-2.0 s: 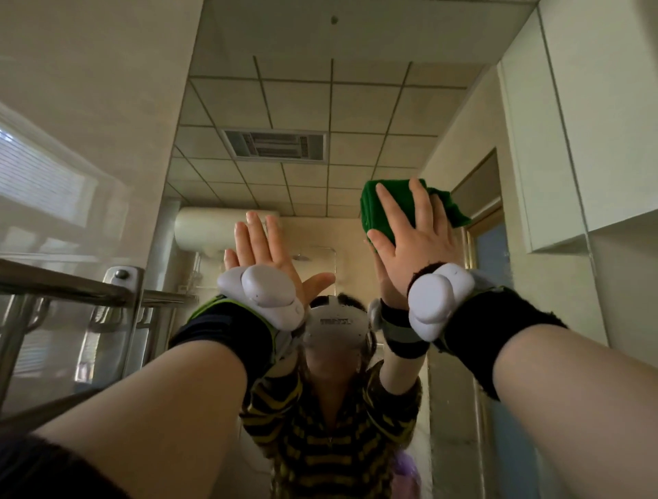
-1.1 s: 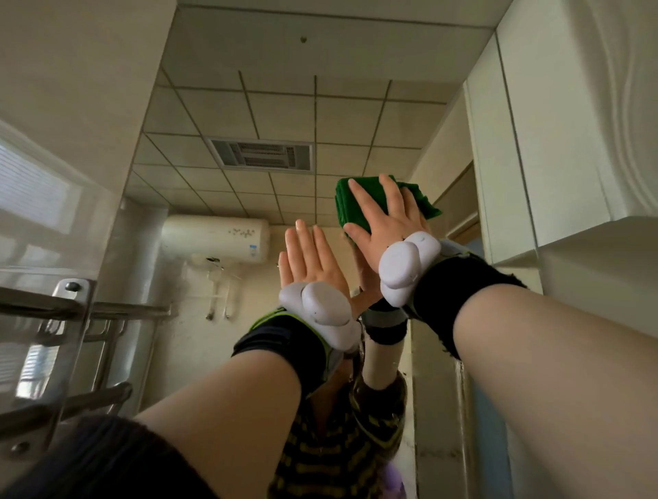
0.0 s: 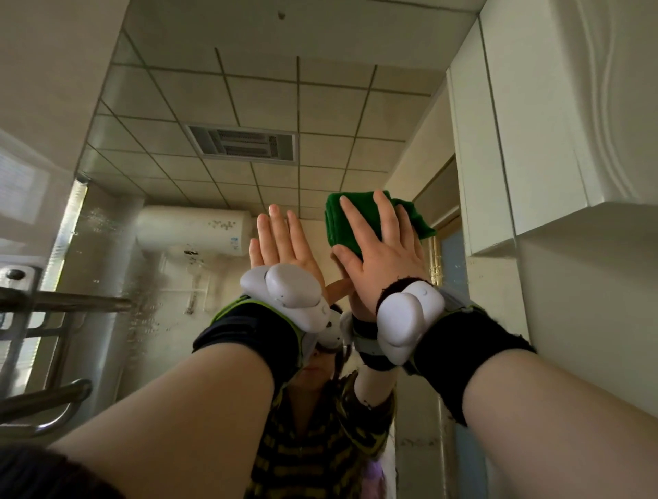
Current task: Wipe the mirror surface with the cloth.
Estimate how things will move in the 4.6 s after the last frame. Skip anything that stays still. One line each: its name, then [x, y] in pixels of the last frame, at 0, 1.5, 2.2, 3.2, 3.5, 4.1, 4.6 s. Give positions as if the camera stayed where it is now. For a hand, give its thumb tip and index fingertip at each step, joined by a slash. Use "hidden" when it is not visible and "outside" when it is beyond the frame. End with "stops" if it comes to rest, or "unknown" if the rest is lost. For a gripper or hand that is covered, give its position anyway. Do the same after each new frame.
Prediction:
green cloth: [372, 219] [416, 204] [432, 197] [476, 208] [479, 230] [439, 231] [430, 226]
left hand: [353, 254]/[286, 198] [367, 284]/[292, 223] [364, 281]/[287, 204] [360, 279]/[288, 204] [360, 279]/[289, 203] [358, 277]/[288, 202] [366, 283]/[288, 205]
right hand: [335, 245]/[344, 194] [384, 225]/[393, 178] [392, 218]/[410, 174] [441, 227]/[463, 186] [440, 251]/[463, 208] [398, 253]/[414, 207] [387, 247]/[405, 199]

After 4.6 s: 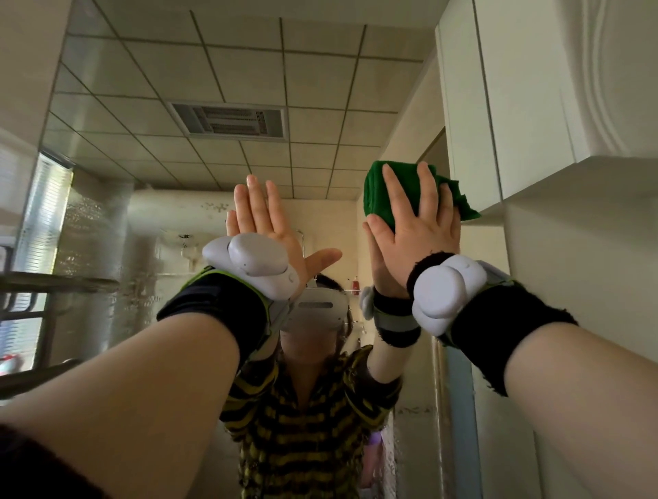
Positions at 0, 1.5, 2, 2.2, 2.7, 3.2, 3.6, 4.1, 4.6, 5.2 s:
green cloth: [413, 191] [357, 204] [357, 205] [358, 204] [362, 202] [317, 209] [298, 191] [284, 199] [272, 201] [247, 181]
left hand: [348, 251]/[266, 174] [327, 224]/[264, 167] [333, 236]/[263, 168] [342, 230]/[285, 154] [366, 231]/[362, 167] [312, 239]/[313, 172] [286, 215]/[281, 154] [266, 220]/[258, 157] [248, 221]/[242, 157] [220, 197]/[216, 139]
right hand: [370, 215]/[387, 164] [316, 227]/[321, 177] [316, 221]/[321, 178] [331, 215]/[324, 175] [353, 219]/[363, 161] [309, 226]/[317, 170] [289, 209]/[299, 153] [275, 216]/[287, 162] [260, 216]/[272, 162] [235, 195]/[249, 143]

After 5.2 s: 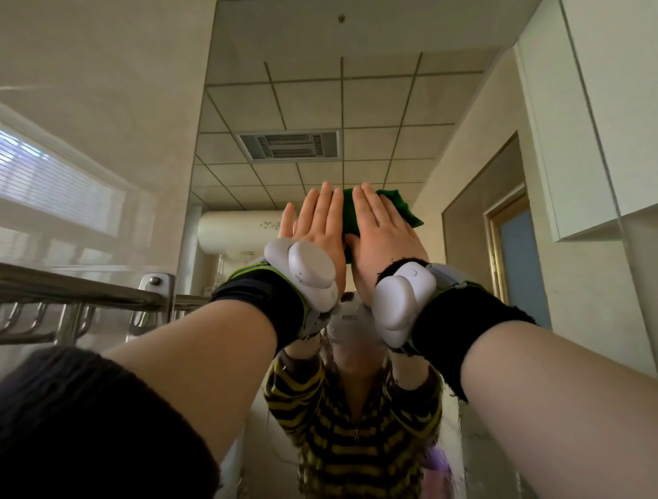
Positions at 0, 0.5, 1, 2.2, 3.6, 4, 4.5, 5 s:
green cloth: [358, 212] [339, 230] [331, 221] [286, 229] [233, 220] [228, 230] [233, 238] [227, 258]
left hand: [335, 228]/[333, 178] [320, 255]/[314, 197] [313, 240]/[308, 189] [268, 247]/[259, 195] [216, 245]/[199, 197] [223, 245]/[211, 192] [243, 251]/[240, 204] [230, 272]/[234, 228]
right hand: [346, 225]/[358, 178] [329, 244]/[339, 195] [321, 238]/[329, 188] [276, 243]/[284, 195] [218, 235]/[219, 187] [234, 259]/[247, 194] [290, 295]/[325, 228] [285, 314]/[321, 229]

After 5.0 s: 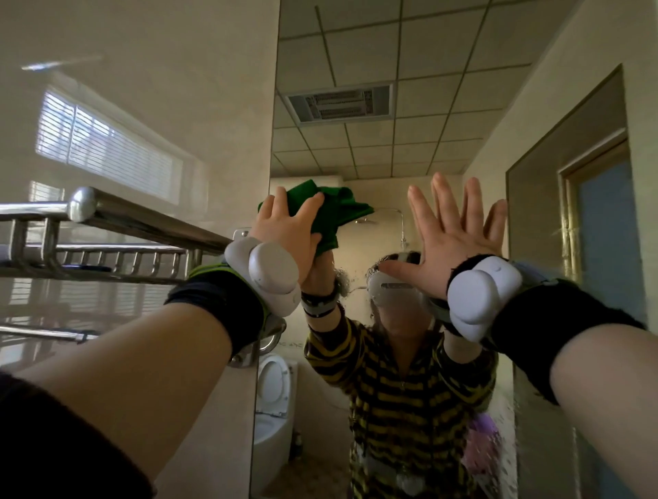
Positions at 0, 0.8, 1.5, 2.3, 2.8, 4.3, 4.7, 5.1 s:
green cloth: [313, 212] [314, 216] [333, 226] [347, 201] [366, 229] [416, 210] [430, 193] [446, 230]
left hand: [316, 225]/[318, 182] [318, 230]/[319, 192] [339, 245]/[333, 197] [352, 210]/[351, 163] [375, 244]/[375, 197] [428, 221]/[430, 172] [443, 201]/[445, 155] [455, 238]/[466, 194]
right hand: [374, 265]/[413, 178] [376, 264]/[415, 180] [376, 264]/[413, 180] [379, 260]/[415, 180] [378, 261]/[415, 179] [459, 288]/[510, 193] [454, 287]/[516, 195] [456, 282]/[516, 193]

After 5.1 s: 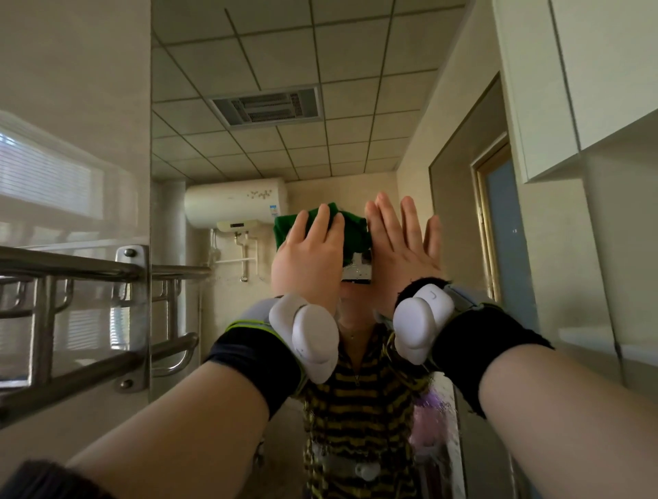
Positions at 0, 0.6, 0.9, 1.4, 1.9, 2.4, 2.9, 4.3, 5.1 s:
green cloth: [323, 233] [330, 226] [337, 201] [346, 186] [372, 232] [376, 216] [385, 187] [438, 205] [462, 186]
left hand: [330, 239]/[337, 197] [335, 234]/[340, 190] [345, 208]/[347, 164] [356, 190]/[354, 149] [387, 243]/[384, 198] [394, 224]/[393, 180] [401, 198]/[399, 153] [454, 211]/[452, 169] [478, 193]/[480, 151]
right hand: [328, 281]/[375, 195] [368, 286]/[423, 191] [385, 283]/[436, 197] [388, 286]/[433, 200] [386, 281]/[440, 197] [389, 282]/[440, 196] [423, 270]/[483, 190] [464, 276]/[520, 199] [500, 287]/[545, 211]

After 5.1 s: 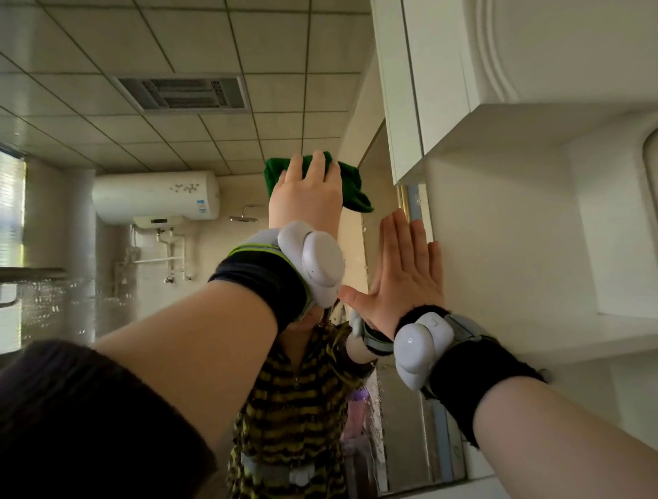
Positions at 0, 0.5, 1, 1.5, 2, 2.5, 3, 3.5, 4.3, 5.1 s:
green cloth: [315, 183] [334, 218] [343, 208] [367, 182] [372, 181] [357, 185] [390, 184] [392, 228] [376, 237] [353, 262]
left hand: [327, 190]/[331, 149] [347, 220]/[354, 181] [359, 216]/[362, 173] [381, 191]/[382, 149] [381, 191]/[368, 159] [335, 210]/[320, 149] [310, 272]/[311, 207] [304, 279]/[300, 230] [306, 272]/[303, 222] [299, 269]/[295, 220]
right hand: [335, 285]/[389, 210] [337, 283]/[395, 210] [355, 267]/[421, 208] [393, 245]/[436, 202] [381, 225]/[409, 175] [326, 198]/[357, 162] [382, 203]/[383, 160] [370, 243]/[386, 207] [363, 251]/[365, 221] [337, 282]/[340, 250]

